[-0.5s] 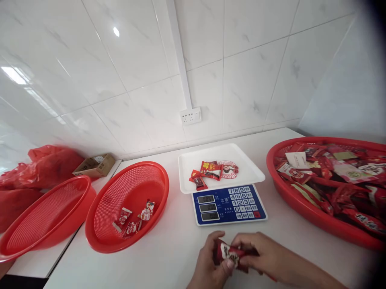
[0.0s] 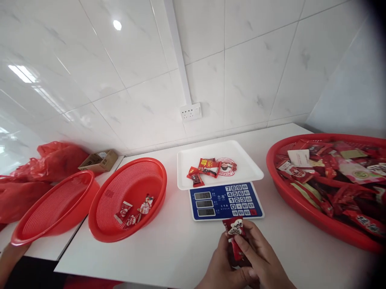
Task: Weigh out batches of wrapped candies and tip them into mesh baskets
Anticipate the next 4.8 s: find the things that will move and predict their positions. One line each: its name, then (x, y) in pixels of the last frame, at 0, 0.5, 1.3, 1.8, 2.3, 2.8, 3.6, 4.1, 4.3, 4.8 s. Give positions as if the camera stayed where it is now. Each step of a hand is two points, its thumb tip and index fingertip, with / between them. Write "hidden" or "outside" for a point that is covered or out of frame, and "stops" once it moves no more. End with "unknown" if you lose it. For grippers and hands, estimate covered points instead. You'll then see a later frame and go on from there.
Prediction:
dark red candy packet with white label: (235, 231) (243, 249) (246, 236) (243, 236) (240, 236) (239, 243) (238, 257) stops
left hand: (255, 268)/(242, 230) (238, 249)/(242, 243) (200, 173)/(202, 169) (222, 178)/(219, 163) (233, 176)/(231, 165) (200, 176)/(201, 173) (233, 260)/(237, 250) (197, 182)/(197, 177) (208, 181)/(203, 172) (200, 178)/(193, 179)
right hand: (238, 230)/(232, 223) (244, 253)/(236, 236) (251, 242)/(245, 236) (248, 244)/(243, 237) (247, 244)/(239, 238) unknown

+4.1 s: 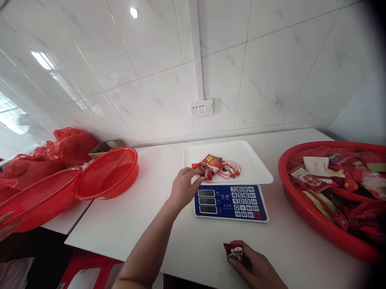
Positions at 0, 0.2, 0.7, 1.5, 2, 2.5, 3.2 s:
red mesh basket: (107, 173) (107, 173) (107, 173) (107, 173) (122, 167) (136, 171) (146, 171)
small red and white candy: hidden hidden (197, 171) (185, 181) hidden hidden hidden
left hand: (202, 178)/(203, 173) (213, 178)/(209, 169) (207, 174)/(199, 174) (194, 180)/(188, 180) (141, 184)/(134, 171) (155, 190)/(156, 175) (196, 173)/(200, 169)

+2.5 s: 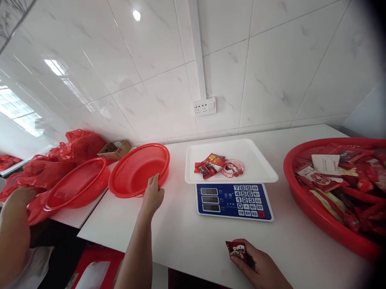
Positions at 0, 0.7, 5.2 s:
dark red candy packet with white label: (236, 250) (236, 249) (240, 243)
left hand: (159, 188)/(159, 174) (198, 172)/(202, 168) (213, 171)/(214, 164)
right hand: (231, 253)/(228, 250) (231, 254)/(228, 252) (237, 243)/(233, 242)

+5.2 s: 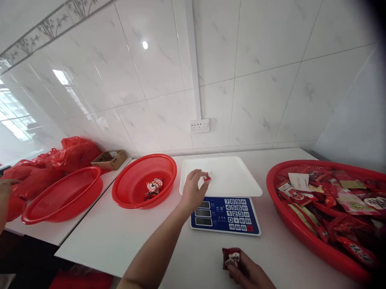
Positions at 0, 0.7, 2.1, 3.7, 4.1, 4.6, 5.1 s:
dark red candy packet with white label: (232, 258) (216, 177) stops
pair of dark red candy packets: hidden hidden hidden hidden (343, 207) (351, 186) (261, 168)
left hand: (206, 183)/(208, 177) (223, 242)/(229, 245) (225, 238)/(227, 240) (222, 242)/(229, 246) stops
right hand: (228, 255)/(225, 256) (247, 209)/(247, 187) (360, 242)/(339, 226) (325, 218)/(314, 213) (348, 223)/(329, 207) (362, 178)/(354, 186) (256, 162)/(259, 165)

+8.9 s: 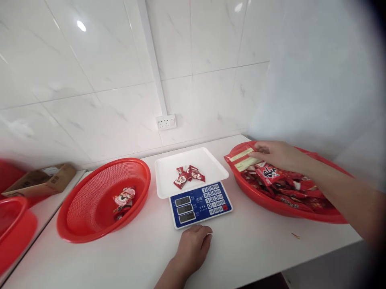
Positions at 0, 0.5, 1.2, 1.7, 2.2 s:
red packet with pale gold panel: (242, 157) (189, 167) stops
red snack packet with black and white lettering: (270, 173) (223, 179) (211, 235) (217, 240) (216, 239)
left hand: (207, 235)/(214, 234) (208, 233)/(211, 230) (216, 237)/(213, 230) stops
right hand: (248, 154)/(259, 157) (209, 158)/(208, 157) (216, 233)/(211, 232) (214, 238)/(221, 251) (213, 241)/(221, 249)

